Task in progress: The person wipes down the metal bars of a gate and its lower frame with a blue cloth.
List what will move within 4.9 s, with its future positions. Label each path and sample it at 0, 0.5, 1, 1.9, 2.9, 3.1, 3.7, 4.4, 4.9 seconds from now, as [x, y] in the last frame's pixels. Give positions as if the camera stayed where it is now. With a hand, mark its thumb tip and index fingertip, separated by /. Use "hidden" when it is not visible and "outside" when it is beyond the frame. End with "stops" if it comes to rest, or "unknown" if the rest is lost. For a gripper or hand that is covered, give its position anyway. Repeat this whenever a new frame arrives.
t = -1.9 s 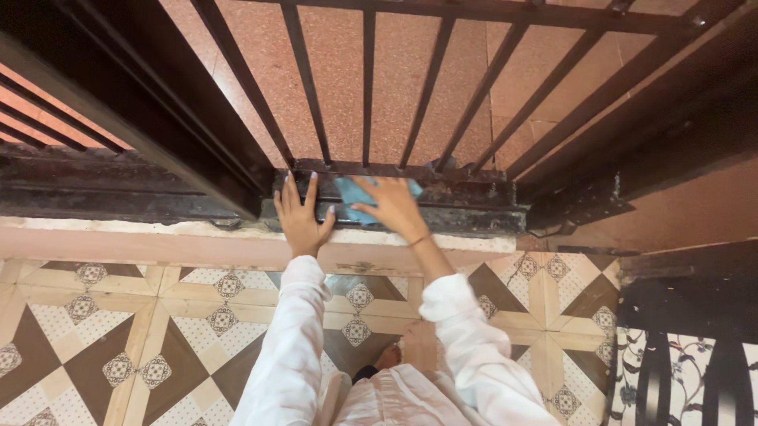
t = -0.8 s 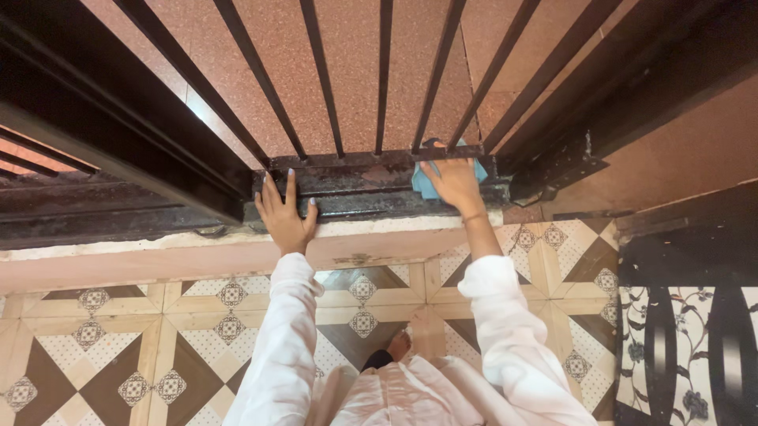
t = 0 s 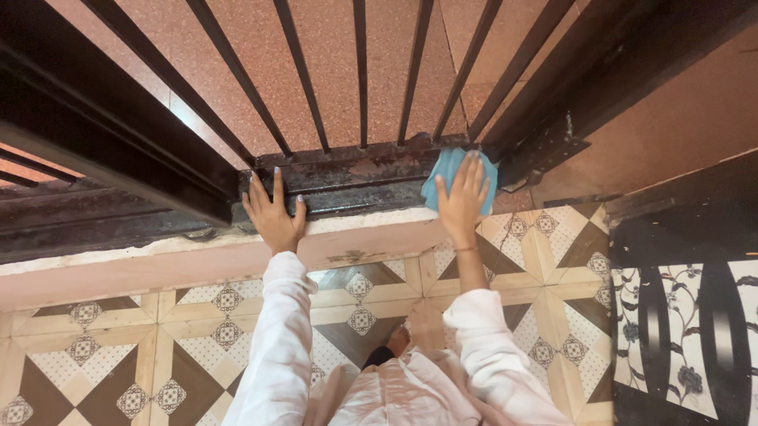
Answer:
blue cleaning cloth: [459, 181] [459, 181] [438, 171] [471, 179] [457, 185] [452, 182] [437, 176] [437, 160] [344, 192]
right hand: [436, 178]/[469, 155] [431, 179]/[466, 156] [410, 164]/[420, 141] [446, 188]/[475, 165] [420, 203]/[450, 175] [419, 198]/[444, 174] [407, 184]/[432, 160] [413, 158]/[419, 144] [333, 203]/[322, 180]

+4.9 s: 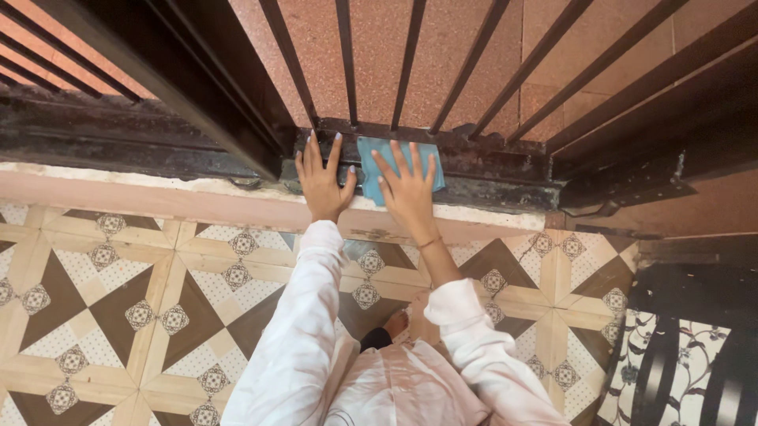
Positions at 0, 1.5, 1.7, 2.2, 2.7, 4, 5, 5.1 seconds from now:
blue cleaning cloth: [398, 169] [426, 167] [491, 173] [446, 180] [364, 167] [413, 178] [434, 169] [398, 167]
right hand: [383, 178]/[379, 152] [407, 178]/[400, 151] [474, 181]/[466, 158] [434, 201]/[418, 186] [346, 193]/[333, 175] [390, 198]/[393, 170] [414, 167]/[415, 142] [381, 170]/[376, 141]

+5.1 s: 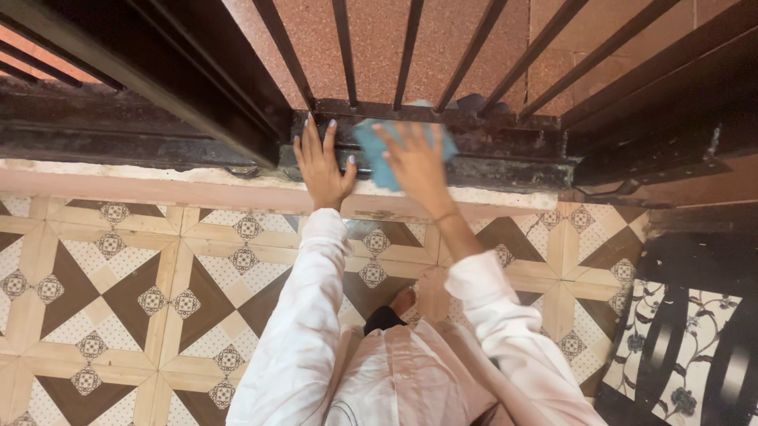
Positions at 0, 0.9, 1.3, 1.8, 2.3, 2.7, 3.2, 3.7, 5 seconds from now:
blue cleaning cloth: [403, 150] [478, 155] [530, 164] [539, 160] [543, 161] [545, 168] [545, 171] [543, 164] [486, 156]
right hand: [385, 154]/[379, 124] [467, 160]/[449, 136] [510, 163]/[521, 135] [513, 155]/[548, 140] [511, 151]/[544, 146] [510, 165]/[552, 143] [505, 174]/[551, 147] [511, 157]/[546, 138] [462, 140]/[469, 126]

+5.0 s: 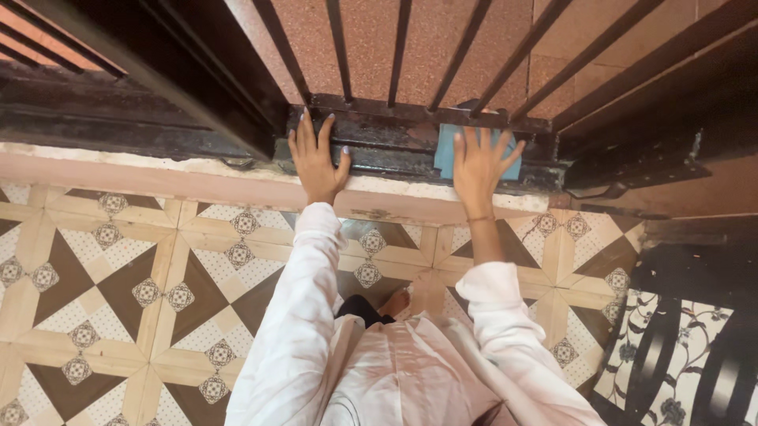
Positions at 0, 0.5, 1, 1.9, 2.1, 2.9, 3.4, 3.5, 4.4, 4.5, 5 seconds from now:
blue cleaning cloth: [478, 153] [415, 153] [379, 150] [379, 150] [379, 150] [388, 151] [372, 151] [343, 146] [330, 135] [330, 135] [421, 147]
left hand: [345, 149]/[329, 117] [350, 150]/[333, 118] [360, 150]/[334, 120] [350, 151]/[326, 120] [352, 155]/[325, 119] [436, 165]/[421, 125] [410, 164]/[411, 131] [380, 158]/[379, 125] [367, 127]/[358, 106] [370, 127]/[360, 105] [460, 146]/[457, 120]
right hand: [457, 138]/[465, 124] [399, 148]/[407, 122] [440, 141]/[448, 128] [484, 132]/[489, 138] [482, 132]/[488, 138] [482, 132]/[490, 140] [485, 128]/[496, 134] [486, 127]/[495, 129] [484, 123]/[494, 125] [483, 122]/[495, 125] [490, 127]/[497, 133]

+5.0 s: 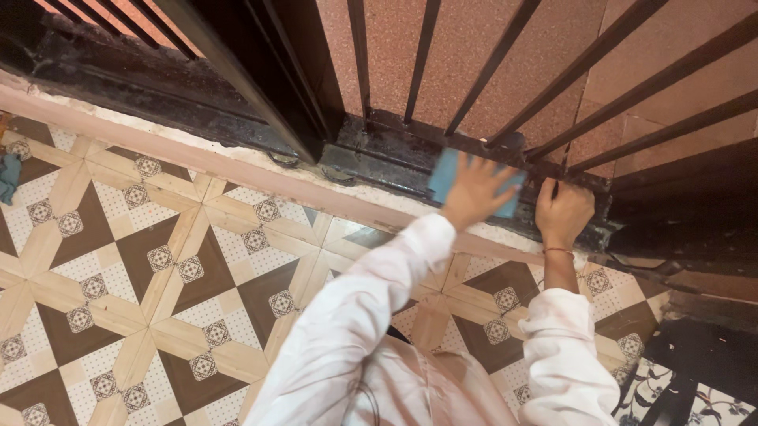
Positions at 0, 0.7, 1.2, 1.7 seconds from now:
blue cleaning cloth: [476, 185] [383, 164] [448, 177] [482, 185]
left hand: [515, 189]/[516, 162] [415, 171]/[421, 141] [484, 186]/[495, 156] [514, 200]/[530, 171]

